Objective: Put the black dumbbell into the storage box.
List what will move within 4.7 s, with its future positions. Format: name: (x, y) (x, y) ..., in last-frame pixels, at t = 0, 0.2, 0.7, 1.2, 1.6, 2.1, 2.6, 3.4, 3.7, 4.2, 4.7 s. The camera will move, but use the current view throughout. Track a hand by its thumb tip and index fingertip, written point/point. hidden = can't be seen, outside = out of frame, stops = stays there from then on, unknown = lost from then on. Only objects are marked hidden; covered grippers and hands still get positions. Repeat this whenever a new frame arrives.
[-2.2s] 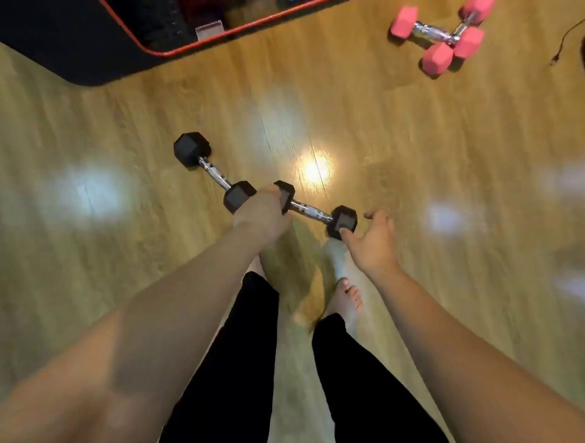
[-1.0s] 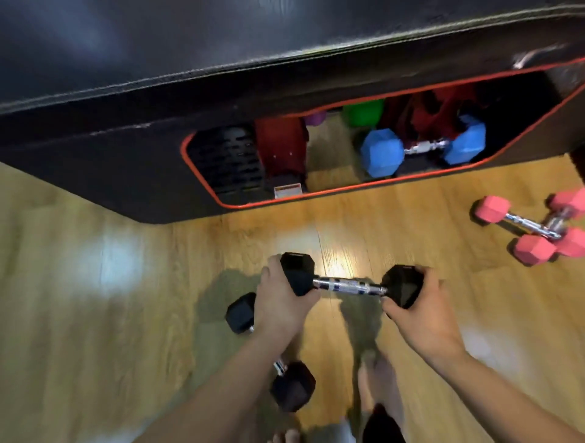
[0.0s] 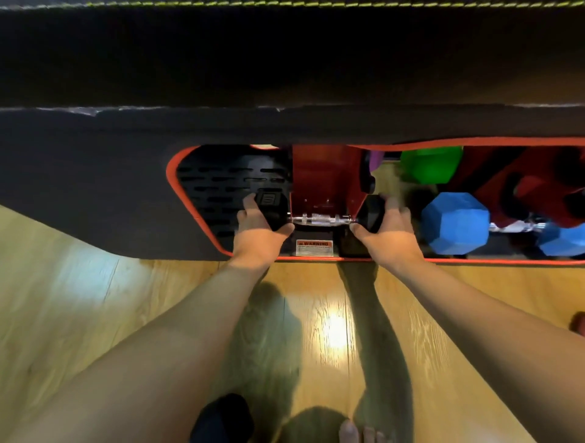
black hex dumbbell: (224, 422) (224, 422) (224, 422) outside outside (233, 413) (256, 321) (259, 307) (259, 308) (287, 326) (341, 232)
left hand: (292, 227)/(255, 196) (295, 237)/(259, 190) (260, 392)/(269, 328) outside outside (174, 424)/(213, 382) (213, 329)/(216, 307) (224, 315)/(192, 279) (224, 315)/(191, 278) (252, 334)/(222, 299) (288, 246)/(213, 184)
right hand: (350, 224)/(380, 198) (342, 231)/(382, 199) (322, 293)/(347, 248) (276, 432)/(286, 397) outside outside (303, 361)/(289, 345) (275, 338)/(310, 294) (278, 336)/(310, 296) (312, 360)/(342, 318) (400, 274)/(482, 207)

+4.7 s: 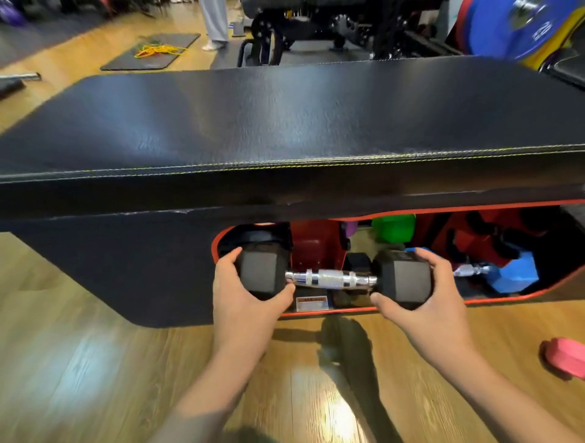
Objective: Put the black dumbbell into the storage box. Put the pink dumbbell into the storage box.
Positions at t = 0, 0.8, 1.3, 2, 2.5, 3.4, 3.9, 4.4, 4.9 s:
black hex dumbbell: (331, 279) (321, 232) (319, 232) (326, 234) stops
pink hex dumbbell: (567, 356) (567, 356) (567, 356) (567, 356) (567, 356) outside outside stops
left hand: (295, 288)/(244, 249) (292, 235)/(264, 226) (299, 242)/(260, 249) (377, 289)/(332, 242) outside outside (582, 364)/outside outside/(584, 338) outside/(577, 333)
right hand: (372, 299)/(414, 250) (353, 238)/(379, 217) (340, 242)/(385, 214) (413, 294)/(464, 254) outside outside outside outside outside

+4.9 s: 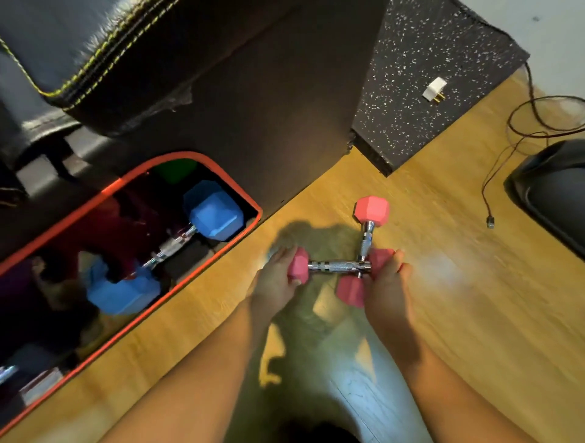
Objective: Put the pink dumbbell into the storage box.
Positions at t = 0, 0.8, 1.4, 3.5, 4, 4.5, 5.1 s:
pink hex dumbbell: (339, 267) (288, 303) (133, 271) hidden hidden (133, 239) (129, 240)
pink hex dumbbell: (365, 245) (365, 245) (365, 245) (365, 245) (361, 251) (282, 330) (240, 364)
left hand: (301, 280)/(294, 242) (258, 335)/(234, 302) (104, 318)/(78, 304) unknown
right hand: (368, 277)/(397, 252) (322, 302)/(326, 270) (178, 255)/(187, 221) (186, 246)/(221, 187) (341, 311)/(343, 283) (231, 385)/(249, 348) (259, 356)/(268, 318)

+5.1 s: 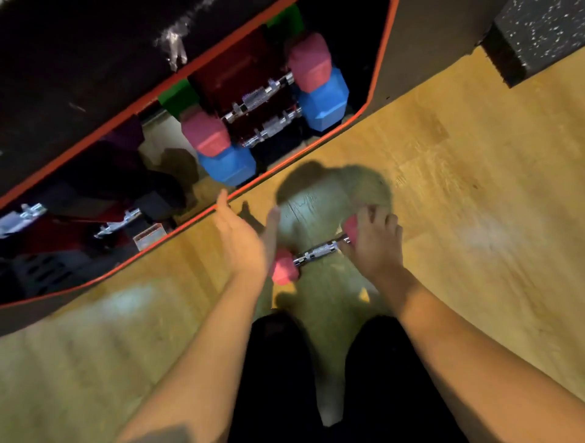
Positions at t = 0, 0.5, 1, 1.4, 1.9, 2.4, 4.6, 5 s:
pink hex dumbbell: (319, 251) (319, 250) (308, 241) (250, 101) (262, 72) (246, 78) hidden hidden
left hand: (277, 209)/(227, 194) (294, 277)/(285, 246) (281, 267)/(270, 229) (216, 164)/(167, 131) unknown
right hand: (343, 244)/(357, 211) (350, 247)/(351, 216) (342, 242)/(343, 208) (312, 103)/(358, 26) (284, 68)/(313, 70) (282, 53)/(332, 44) (285, 75)/(334, 34) unknown

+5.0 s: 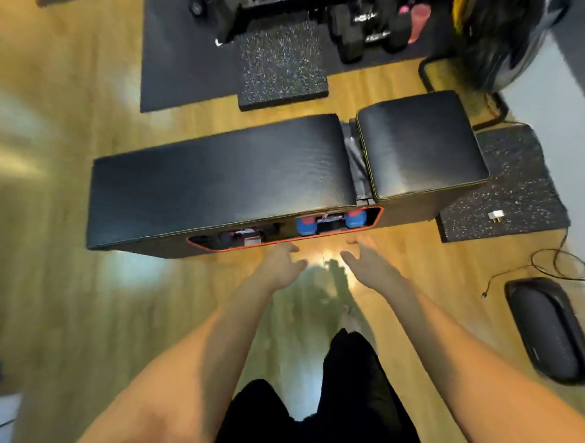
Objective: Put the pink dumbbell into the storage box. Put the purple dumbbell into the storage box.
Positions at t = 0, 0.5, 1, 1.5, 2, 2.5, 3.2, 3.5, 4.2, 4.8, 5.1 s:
left hand: (304, 261)/(294, 250) (118, 322)/(124, 309) outside outside outside outside outside outside (11, 16)/(22, 23) (100, 92)/(102, 91) (143, 134)/(145, 131)
right hand: (343, 253)/(348, 244) (163, 307)/(170, 303) outside outside outside outside outside/(14, 19) outside/(0, 29) outside (73, 120)/(76, 130) (121, 157)/(121, 165)

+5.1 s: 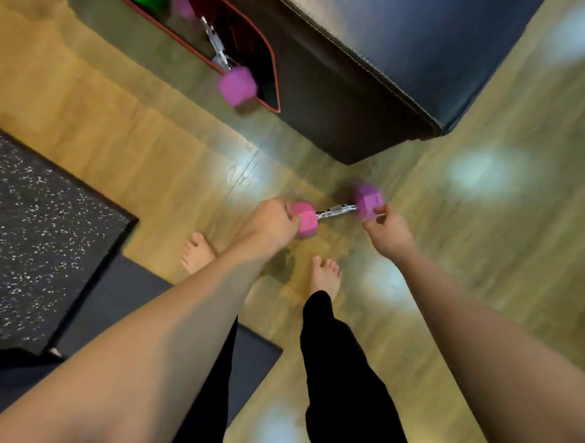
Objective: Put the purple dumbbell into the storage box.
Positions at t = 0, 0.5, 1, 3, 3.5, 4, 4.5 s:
purple hex dumbbell: (335, 211) (335, 213) (279, 205) (188, 107) (196, 6) outside outside
left hand: (297, 217)/(289, 218) (315, 234)/(302, 203) (246, 204)/(252, 183) (152, 96)/(131, 54) outside outside outside
right hand: (364, 221)/(374, 214) (352, 208)/(374, 188) (294, 209)/(316, 201) (202, 118)/(235, 121) (208, 22)/(261, 30) (239, 14)/(284, 34) (228, 18)/(287, 29)

